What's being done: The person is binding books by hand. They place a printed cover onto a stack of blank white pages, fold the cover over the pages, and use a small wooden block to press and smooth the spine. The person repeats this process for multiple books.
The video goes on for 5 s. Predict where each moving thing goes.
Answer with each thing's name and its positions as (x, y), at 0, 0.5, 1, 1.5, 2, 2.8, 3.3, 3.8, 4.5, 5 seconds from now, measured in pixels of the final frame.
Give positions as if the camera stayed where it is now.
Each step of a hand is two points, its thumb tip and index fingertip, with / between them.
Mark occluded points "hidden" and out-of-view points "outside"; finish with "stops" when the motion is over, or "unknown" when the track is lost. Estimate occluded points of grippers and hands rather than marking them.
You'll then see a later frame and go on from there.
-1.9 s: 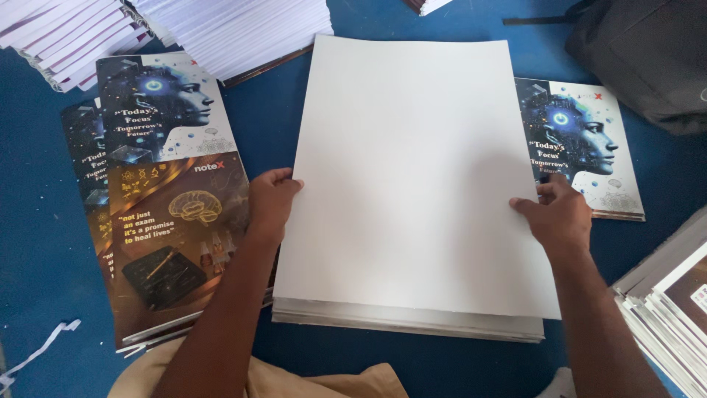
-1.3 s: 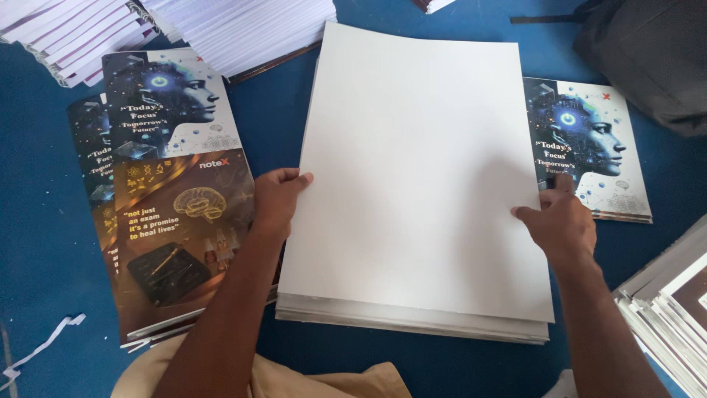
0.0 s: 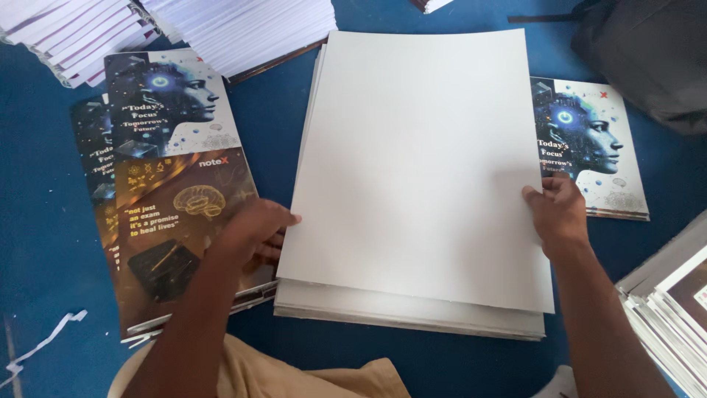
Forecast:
printed cover sheet with white reverse: (421, 164) (409, 162) (406, 161) (405, 161) (406, 162) (421, 171) (427, 169) (444, 164) (452, 172) (451, 174)
left hand: (297, 218)/(292, 222) (287, 234)/(284, 234) (288, 229)/(290, 236) (301, 217)/(311, 229) (291, 217)/(305, 227) (303, 241)/(302, 229) (311, 228)/(303, 218) (320, 207)/(319, 196) (337, 212)/(332, 199) (346, 214)/(342, 201)
right hand: (526, 190)/(538, 185) (507, 189)/(517, 182) (496, 201)/(516, 184) (493, 201)/(505, 195) (500, 195)/(510, 189) (521, 200)/(536, 196) (529, 200)/(544, 192) (558, 186)/(574, 173) (560, 165)/(569, 164) (531, 157)/(541, 156)

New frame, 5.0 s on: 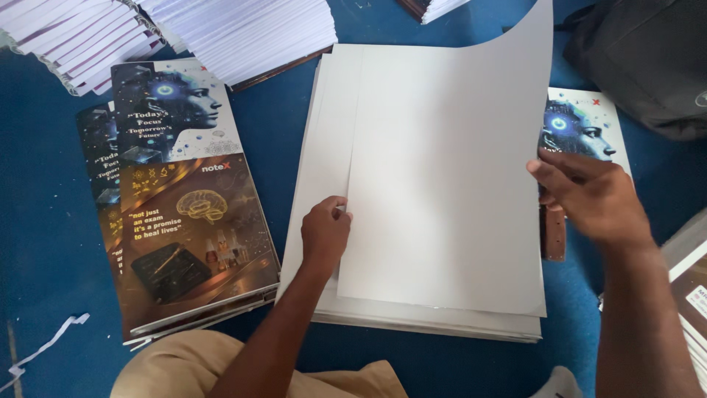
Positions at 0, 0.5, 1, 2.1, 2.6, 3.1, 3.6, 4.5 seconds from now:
printed cover sheet with white reverse: (455, 177) (453, 176) (452, 173) (464, 170) (467, 158) (463, 154) (457, 151) (448, 151)
left hand: (349, 215)/(345, 203) (357, 215)/(353, 202) (363, 212)/(360, 204) (379, 192)/(382, 207) (425, 205)/(406, 208) (420, 213)/(412, 211) (408, 205)/(400, 208) (392, 210)/(381, 199)
right hand: (536, 161)/(546, 161) (526, 178)/(518, 158) (498, 173)/(530, 143) (466, 182)/(507, 138) (446, 191)/(484, 143) (438, 189)/(477, 143) (485, 176)/(501, 142) (460, 186)/(485, 148)

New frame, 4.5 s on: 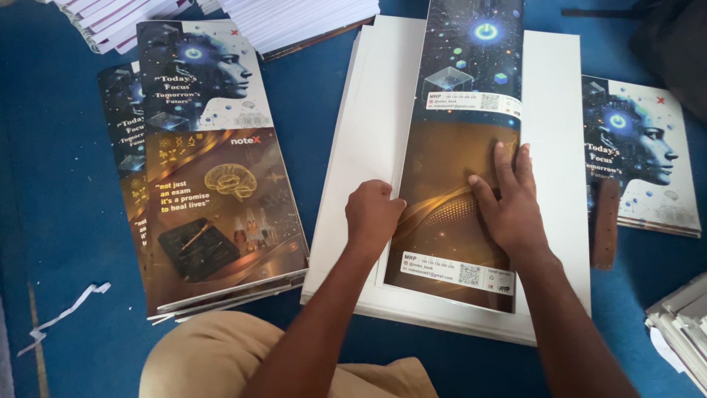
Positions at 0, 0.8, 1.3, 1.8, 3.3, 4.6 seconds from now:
left hand: (400, 201)/(389, 189) (391, 207)/(388, 195) (386, 209)/(387, 198) (401, 211)/(402, 192) (435, 190)/(433, 143) (432, 189)/(430, 129)
right hand: (472, 180)/(501, 142) (460, 183)/(485, 148) (456, 184)/(480, 149) (457, 186)/(480, 155) (462, 188)/(484, 161) (543, 159)/(545, 145)

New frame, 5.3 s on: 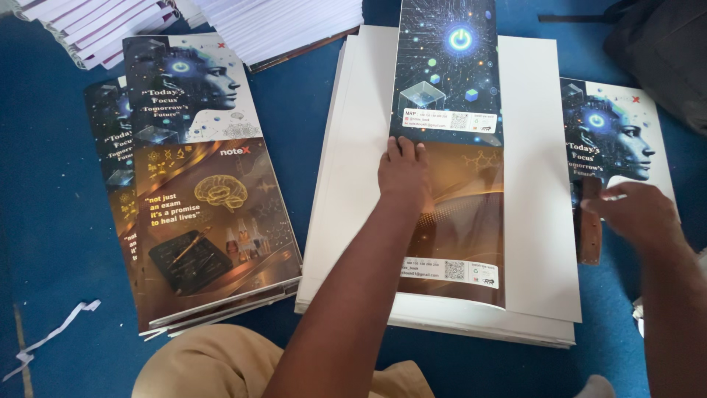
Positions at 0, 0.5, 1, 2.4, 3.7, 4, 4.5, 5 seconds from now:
printed cover sheet with white reverse: (446, 147) (445, 147) (447, 146) (442, 149) (442, 157) (441, 160) (440, 165) (436, 171)
small wooden block: (590, 221) (596, 215) (531, 170) (484, 182) (493, 133) (493, 126) (491, 116) (488, 110)
left hand: (421, 196)/(417, 139) (422, 201)/(416, 141) (421, 203)/(417, 140) (427, 196)/(418, 144) (427, 202)/(428, 149) (427, 202)/(428, 150) (425, 207)/(426, 154) (421, 209)/(422, 158)
right hand: (583, 208)/(608, 201) (588, 216)/(601, 223) (538, 183)/(538, 172) (504, 194)/(488, 180) (509, 151)/(496, 142) (504, 145)/(497, 134) (505, 137)/(495, 129) (500, 130)/(493, 122)

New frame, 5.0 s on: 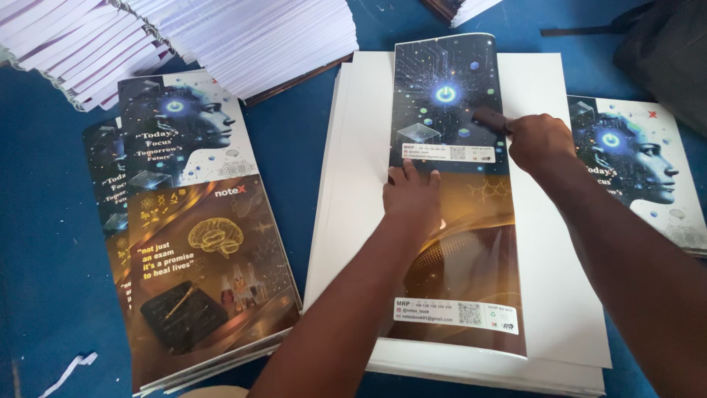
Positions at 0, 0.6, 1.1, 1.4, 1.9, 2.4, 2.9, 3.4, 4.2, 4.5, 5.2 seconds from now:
printed cover sheet with white reverse: (450, 181) (449, 187) (447, 195) (444, 198) (441, 203) (439, 202) (438, 192) (439, 186) (441, 174) stops
small wooden block: (498, 123) (498, 111) (497, 106) (495, 100) (490, 92) (492, 89) (485, 100) (487, 113) (485, 126) (482, 139) (479, 160)
left hand: (436, 221)/(434, 169) (435, 225)/(432, 175) (438, 237)/(431, 182) (435, 242)/(427, 187) (430, 252)/(423, 195) (426, 250)/(421, 194) (429, 234)/(423, 179) (429, 225)/(424, 173) (432, 214)/(426, 160) stops
right hand: (514, 136)/(506, 128) (515, 127)/(505, 121) (515, 122)/(505, 118) (510, 117)/(503, 111) (508, 107)/(506, 107) (501, 108)/(504, 105) (500, 119)/(499, 105) (499, 128)/(499, 114) (510, 141)/(497, 123) (503, 145)/(492, 130) (487, 167)/(489, 144)

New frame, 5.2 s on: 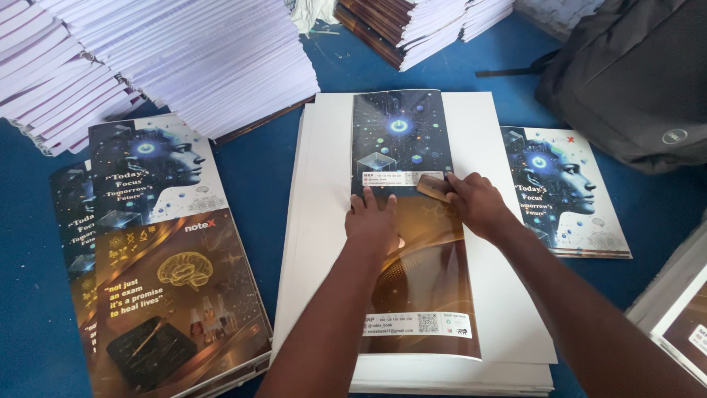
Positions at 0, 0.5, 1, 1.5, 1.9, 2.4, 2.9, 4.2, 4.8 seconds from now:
small wooden block: (442, 190) (441, 202) (440, 209) (440, 217) (441, 224) (441, 247) (443, 266) (450, 316) (453, 341)
left hand: (400, 244)/(392, 193) (398, 241)/(391, 191) (398, 236)/(391, 188) (399, 236)/(391, 187) (396, 236)/(391, 186) (398, 234)/(392, 187) (397, 230)/(392, 185) (398, 236)/(390, 188) (397, 241)/(389, 192)
right hand: (450, 197)/(449, 175) (450, 208)/(449, 187) (451, 215)/(447, 195) (452, 224)/(447, 202) (453, 231)/(447, 209) (456, 253)/(444, 230) (458, 271)/(442, 246) (465, 320)/(439, 292) (466, 342)/(441, 321)

